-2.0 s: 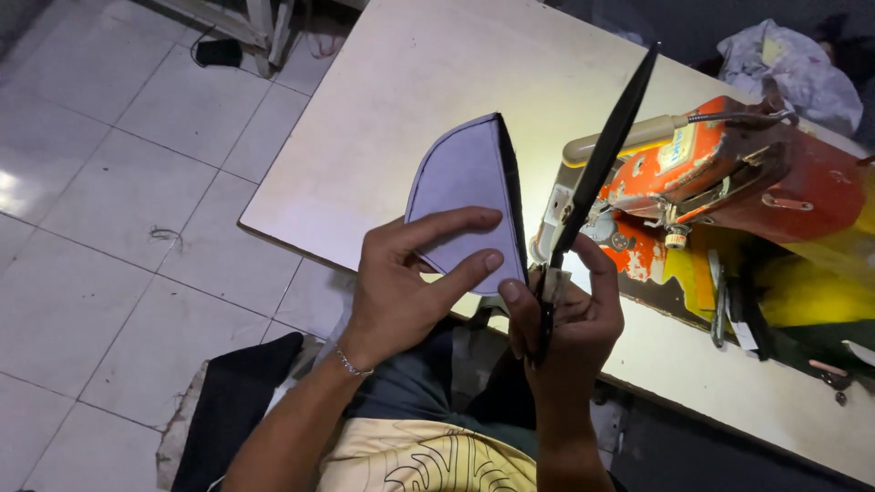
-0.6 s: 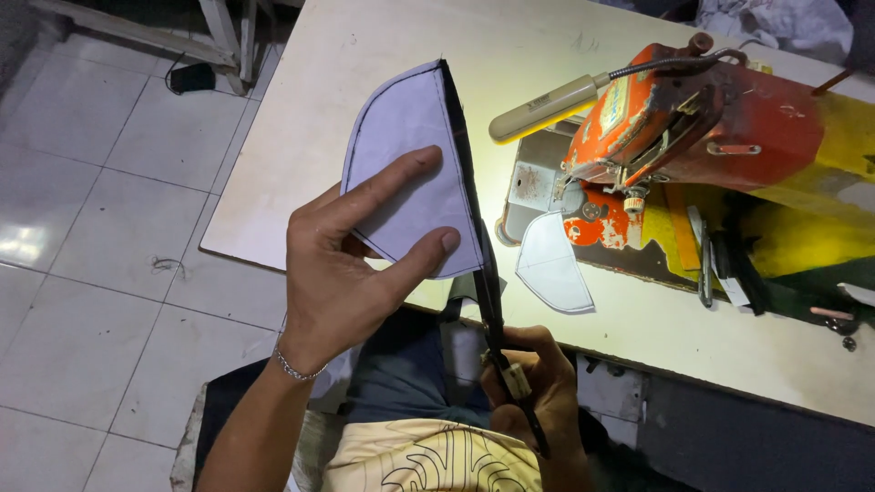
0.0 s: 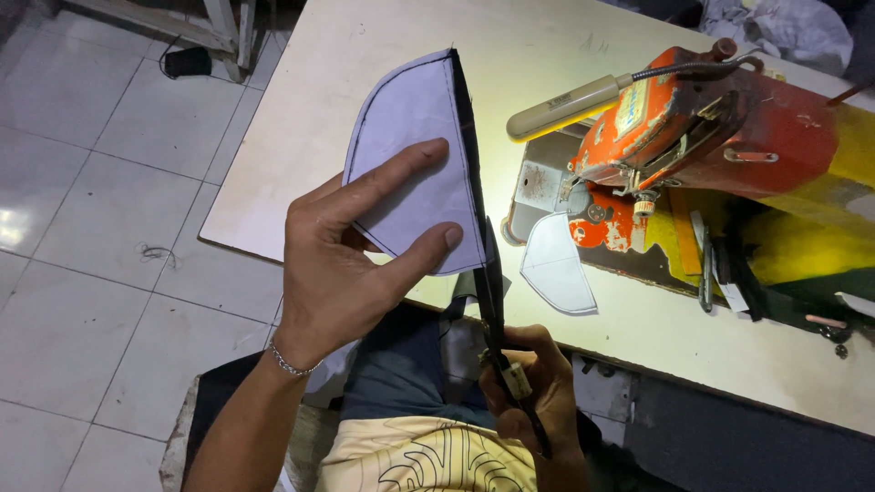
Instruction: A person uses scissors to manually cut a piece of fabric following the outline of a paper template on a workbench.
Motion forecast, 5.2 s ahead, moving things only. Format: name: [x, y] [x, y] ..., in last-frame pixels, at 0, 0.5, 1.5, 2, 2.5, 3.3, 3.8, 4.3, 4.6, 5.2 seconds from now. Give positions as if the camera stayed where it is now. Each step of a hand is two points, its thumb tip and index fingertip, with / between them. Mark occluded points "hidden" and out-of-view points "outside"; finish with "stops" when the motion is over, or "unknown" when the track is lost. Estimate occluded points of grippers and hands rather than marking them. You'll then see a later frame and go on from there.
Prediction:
large black tailor's scissors: [496, 335] [492, 334] [495, 340] [490, 340] [493, 340] [492, 341] [496, 345] [498, 348] stops
shield-shaped white and black fabric piece: [420, 167] [409, 162] [412, 174] [411, 183] [417, 194] [427, 213] [435, 222] [444, 255] [453, 269] [455, 269]
left hand: [457, 231]/[432, 146] [451, 233]/[421, 144] [458, 245]/[424, 161] [459, 250]/[422, 169] [462, 255]/[431, 183] [474, 272]/[444, 198] [473, 279]/[453, 211] [487, 267]/[484, 208] [496, 282]/[495, 221] [499, 283]/[493, 219]
right hand: [506, 425]/[495, 336] [490, 427]/[496, 338] [471, 425]/[500, 346] [462, 421]/[493, 347] [476, 437]/[498, 347] [466, 428]/[498, 346] [467, 421]/[501, 349] [478, 417]/[502, 342] [466, 433]/[508, 342] [469, 427]/[508, 346]

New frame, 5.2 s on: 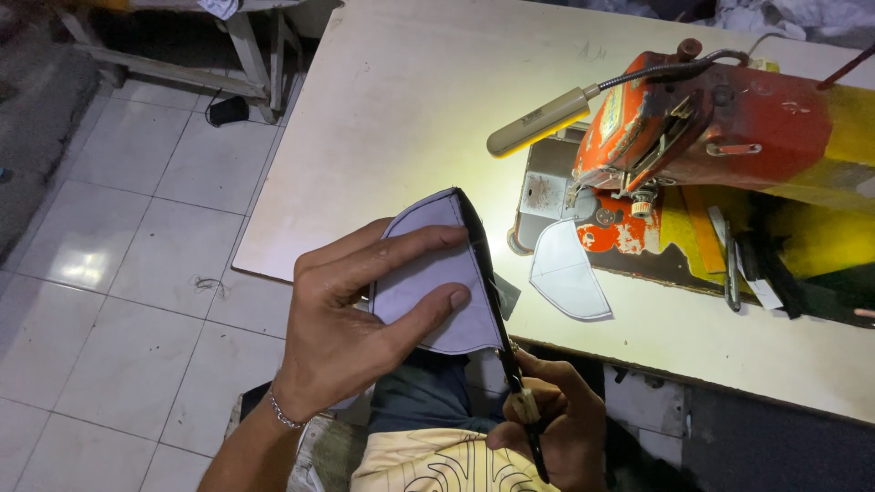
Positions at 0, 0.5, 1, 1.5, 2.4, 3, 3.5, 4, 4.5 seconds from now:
large black tailor's scissors: [507, 358] [517, 363] [518, 366] [520, 368] [514, 356] [584, 393] [632, 393] [581, 347] [539, 319]
shield-shaped white and black fabric piece: [437, 277] [459, 301] [469, 301] [467, 308] [468, 310] [421, 186] stops
shield-shaped white and black fabric piece: [567, 273] [567, 273] [567, 273] [567, 273] [567, 273] [567, 273] [570, 272] [495, 310] [475, 323]
left hand: [468, 288]/[456, 229] [487, 306]/[480, 271] [493, 311]/[482, 272] [489, 317]/[480, 275] [489, 321]/[487, 273] [468, 247]/[465, 202] [577, 275]/[530, 241] [507, 311]/[483, 265] [473, 377]/[478, 359]
right hand: [477, 433]/[512, 352] [477, 446]/[519, 350] [495, 430]/[520, 352] [482, 450]/[524, 350] [486, 407]/[520, 345] [572, 461]/[591, 403] [604, 441]/[632, 408] [540, 380]/[590, 353] [502, 363]/[538, 329]

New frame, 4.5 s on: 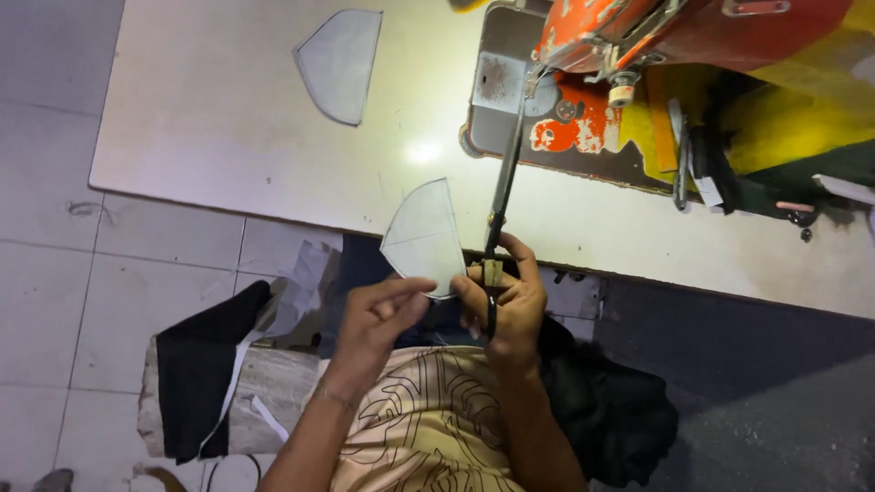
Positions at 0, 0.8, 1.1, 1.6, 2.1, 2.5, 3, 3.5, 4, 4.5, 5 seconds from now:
large black tailor's scissors: [495, 230] [479, 292] [477, 291] [480, 295] [481, 297] [482, 299] [477, 298] [478, 300] [481, 304] [495, 306] [499, 305]
shield-shaped white and black fabric piece: [425, 239] [409, 134] [412, 131] [420, 130] [442, 128] [454, 130] [453, 127] [483, 120] [544, 121] hidden hidden
left hand: [426, 298]/[430, 277] [446, 205]/[408, 133] [445, 205]/[406, 132] [447, 209]/[409, 133] [451, 211]/[419, 137] [454, 215]/[423, 140] [454, 216]/[417, 138] [461, 217]/[424, 138] [462, 228]/[422, 144] [460, 221]/[434, 133] [487, 219]/[461, 147]
right hand: [456, 280]/[493, 240] [483, 381]/[485, 298] [470, 376]/[483, 297] [484, 389]/[486, 301] [487, 387]/[488, 302] [494, 392]/[488, 302] [474, 391]/[484, 304] [467, 386]/[486, 304] [462, 384]/[488, 310] [476, 385]/[506, 311] [470, 387]/[508, 297]

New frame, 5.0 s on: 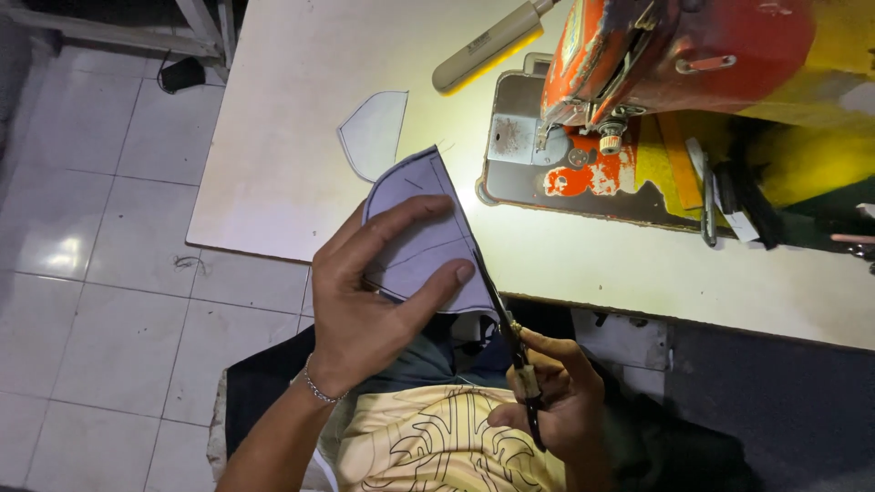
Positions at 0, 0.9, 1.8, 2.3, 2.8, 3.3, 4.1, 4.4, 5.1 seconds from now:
large black tailor's scissors: [511, 342] [550, 276] [520, 306] [520, 311] [514, 311] [507, 305] stops
shield-shaped white and black fabric piece: [424, 239] [482, 137] [428, 183] [447, 215] [442, 215] [449, 243] [459, 248] [465, 250] [467, 253]
left hand: [464, 259]/[436, 202] [527, 167]/[493, 80] [470, 204]/[436, 131] [482, 234]/[457, 170] [476, 233]/[448, 170] [476, 256]/[451, 199] [485, 260]/[458, 201] [492, 264]/[465, 202] [491, 267]/[464, 206]
right hand: [484, 421]/[519, 334] [544, 338]/[554, 272] [495, 372]/[528, 303] [491, 379]/[525, 304] [489, 371]/[520, 305] [484, 369]/[511, 304] [487, 359]/[514, 299] [489, 354]/[514, 298] [483, 350]/[513, 298]

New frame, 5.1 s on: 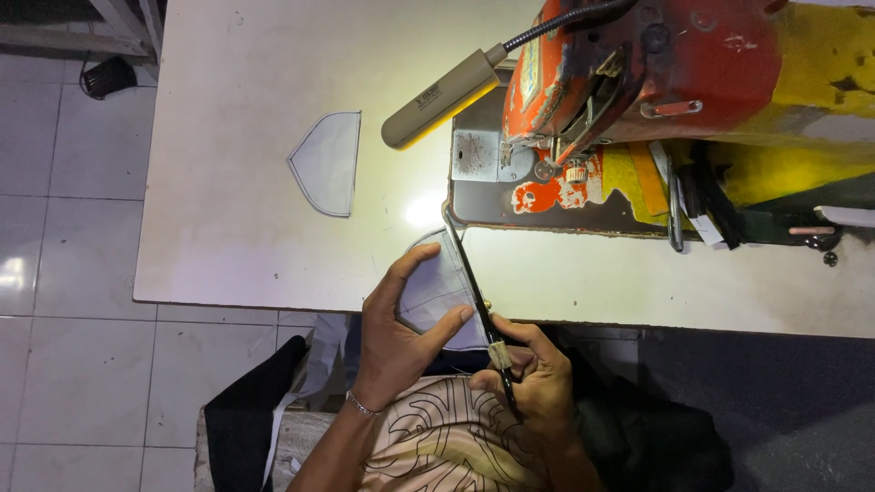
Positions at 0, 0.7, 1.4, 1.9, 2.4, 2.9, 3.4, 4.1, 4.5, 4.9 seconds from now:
large black tailor's scissors: [487, 323] [628, 229] [634, 221] stops
shield-shaped white and black fabric piece: [439, 294] [415, 252] [469, 250] [466, 236] [451, 240] [463, 233] [485, 249] [454, 314] [457, 320] [496, 312]
left hand: [465, 305]/[432, 245] [427, 336]/[426, 268] [456, 239]/[456, 244] [460, 237]/[456, 210] [466, 227]/[456, 225] [429, 205]/[472, 207] [472, 236]/[470, 231] [435, 302]/[443, 298] [431, 304]/[440, 312] [480, 305]/[488, 276]
right hand: [464, 380]/[491, 320] [614, 256]/[623, 224] [477, 254]/[498, 225] [486, 238]/[506, 229] [470, 234]/[498, 217] [477, 221]/[490, 231] [497, 224]/[496, 222] [469, 323]/[485, 316] [462, 335]/[498, 349] [517, 287]/[530, 273]

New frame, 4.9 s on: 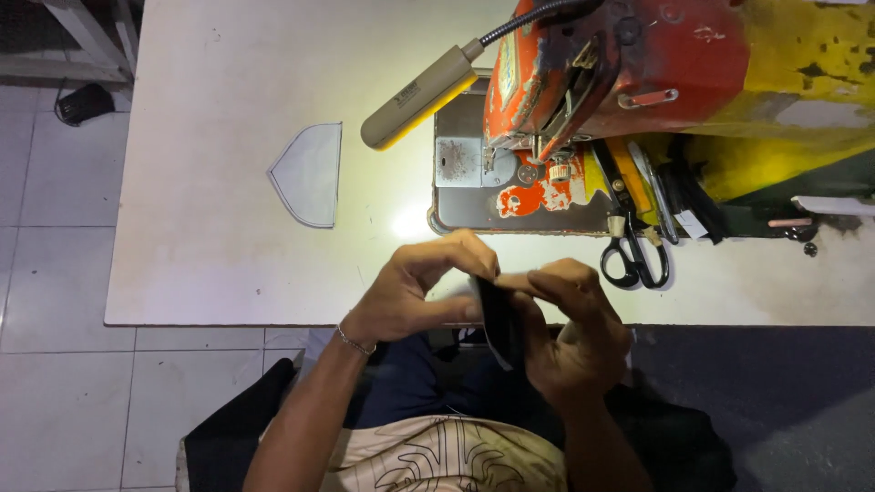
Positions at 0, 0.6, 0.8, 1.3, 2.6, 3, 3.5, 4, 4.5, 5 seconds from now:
shield-shaped white and black fabric piece: [498, 320] [477, 278] [461, 269] [452, 255] [462, 251] [474, 265] [463, 282] [462, 281] [444, 309] [438, 233]
left hand: [481, 314]/[487, 284] [468, 285]/[464, 268] [453, 247]/[457, 238] [450, 245]/[451, 228] [449, 246]/[453, 214] [468, 266]/[454, 220] [452, 263]/[448, 232] [452, 257]/[450, 244] [439, 273]/[439, 250] [463, 215]/[448, 197]
right hand: [518, 293]/[530, 278] [480, 276]/[488, 267] [475, 264]/[486, 260] [475, 262]/[477, 263] [502, 248]/[499, 246] [521, 258]/[522, 262] [483, 263]/[487, 258] [481, 249]/[481, 242] [468, 299]/[472, 282] [468, 228]/[461, 223]

